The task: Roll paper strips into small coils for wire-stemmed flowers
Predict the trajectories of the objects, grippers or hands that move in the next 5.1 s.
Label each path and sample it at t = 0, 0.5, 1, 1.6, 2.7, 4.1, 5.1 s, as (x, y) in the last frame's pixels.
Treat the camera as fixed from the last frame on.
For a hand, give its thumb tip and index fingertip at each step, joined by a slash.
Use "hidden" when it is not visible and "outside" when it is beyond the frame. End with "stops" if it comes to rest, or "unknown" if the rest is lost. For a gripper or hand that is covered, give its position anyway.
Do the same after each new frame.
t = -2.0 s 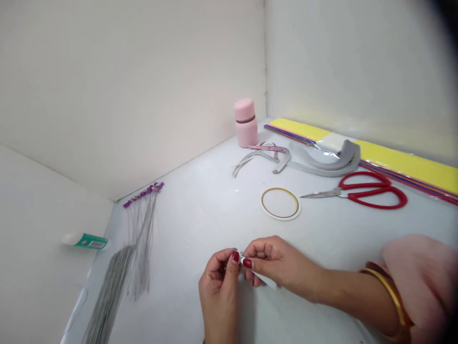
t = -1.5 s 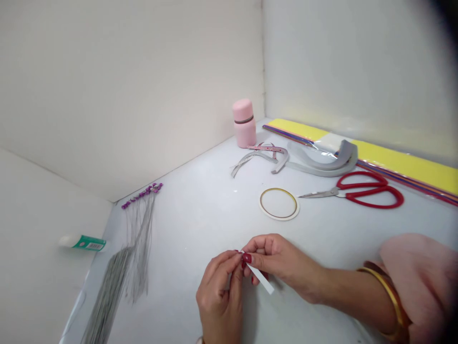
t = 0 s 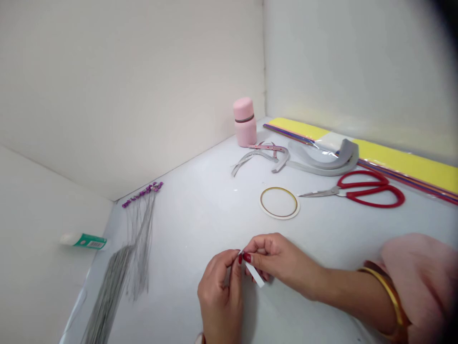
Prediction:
left hand: (236, 261)/(242, 258) (238, 266)/(245, 255) (239, 257)/(242, 254) (236, 255)/(233, 250) (238, 266)/(245, 259) (235, 258)/(236, 257) (236, 260)/(240, 256)
right hand: (241, 255)/(245, 263) (243, 253)/(243, 261) (243, 253)/(244, 261) (241, 258)/(246, 265) (243, 256)/(244, 264) (243, 262)/(248, 273) (245, 259)/(245, 268)

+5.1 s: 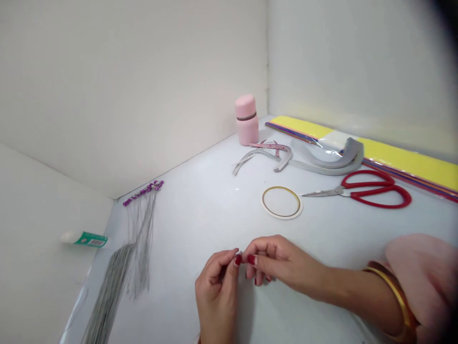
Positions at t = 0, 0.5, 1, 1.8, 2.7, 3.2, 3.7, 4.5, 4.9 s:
right hand: (247, 259)/(246, 268) (248, 262)/(248, 266) (247, 260)/(244, 265) (244, 256)/(247, 260) (247, 252)/(250, 256) (247, 255)/(251, 258) (246, 259)/(251, 255) (244, 258)/(250, 259) (245, 255)/(250, 260)

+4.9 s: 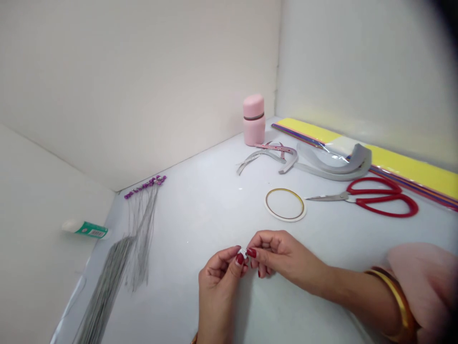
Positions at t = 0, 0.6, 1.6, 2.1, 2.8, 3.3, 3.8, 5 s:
pale grey paper strip coil: (245, 257) (244, 256) (246, 255) (251, 261) (251, 261) (252, 264) (253, 264) (250, 262)
left hand: (243, 257)/(240, 251) (246, 262)/(243, 253) (243, 260)/(249, 262) (243, 271)/(255, 282) (247, 262)/(249, 270) (246, 258)/(250, 271) (249, 260)/(253, 273) (241, 254)/(250, 268)
right hand: (247, 254)/(252, 260) (247, 253)/(253, 259) (247, 255)/(254, 261) (248, 250)/(257, 274) (249, 247)/(254, 276) stops

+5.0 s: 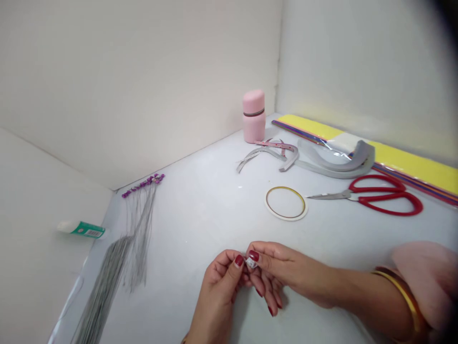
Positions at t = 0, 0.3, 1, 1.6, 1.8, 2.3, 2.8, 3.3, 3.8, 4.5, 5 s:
left hand: (242, 255)/(251, 269) (245, 267)/(254, 265) (243, 269)/(252, 279) (249, 264)/(246, 279) (246, 264)/(245, 277) (240, 261)/(242, 272) (242, 265)/(245, 267) (245, 267)/(247, 259) (245, 265)/(247, 266) (244, 263)/(245, 260) (247, 260)/(240, 253)
right hand: (250, 252)/(255, 280) (250, 249)/(255, 276) (249, 255)/(255, 278) (250, 257)/(257, 278) (249, 253)/(255, 278) (248, 268)/(253, 278) (250, 259)/(256, 275) (250, 257)/(253, 273) (254, 260)/(253, 273) (250, 254)/(256, 261) (248, 260)/(250, 259)

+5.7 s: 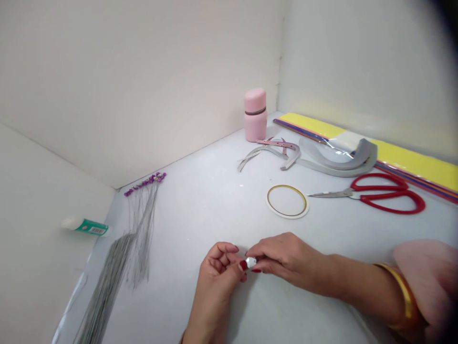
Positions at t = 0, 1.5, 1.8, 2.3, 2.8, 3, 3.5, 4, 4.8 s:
red-handled scissors: (367, 195) (367, 195) (367, 195) (367, 195) (367, 195) (367, 195) (367, 195) (372, 195) (397, 203)
thin white tape roll: (288, 201) (288, 201) (288, 201) (288, 201) (288, 201) (288, 201) (288, 201) (288, 201) (300, 201)
left hand: (246, 260)/(238, 253) (244, 257)/(250, 276) (242, 254)/(246, 273) (244, 253)/(248, 272) (239, 253)/(244, 271) (245, 255)/(245, 254) (243, 253)/(240, 255) (247, 256)/(240, 251) (254, 257)/(245, 252)
right hand: (255, 269)/(244, 264) (256, 263)/(244, 263) (257, 267)/(242, 263) (257, 262)/(248, 268) (252, 262)/(254, 260) (251, 256)/(252, 255) (271, 238)/(263, 239) (409, 193)/(365, 183) unknown

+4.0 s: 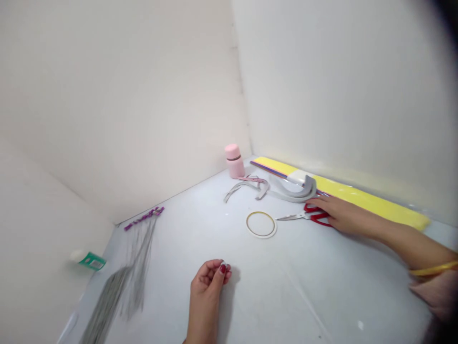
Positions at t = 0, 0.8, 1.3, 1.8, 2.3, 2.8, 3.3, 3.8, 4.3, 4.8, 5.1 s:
pale grey paper strip coil: (225, 266) (228, 266) (229, 267) (231, 268) (233, 269) (236, 265) (238, 265) hidden hidden hidden (240, 268)
red-handled scissors: (312, 215) (323, 218) (332, 221) (301, 242) (267, 265) (267, 268) (268, 269) (270, 271) (271, 272) (270, 272) (268, 267)
thin white tape roll: (261, 225) (267, 222) (271, 221) (253, 221) stops
left hand: (225, 265)/(222, 264) (230, 265)/(226, 265) (266, 259)/(274, 263) (254, 238)/(261, 241) (236, 265)/(229, 267) (239, 266)/(234, 269) (240, 266)/(236, 270) stops

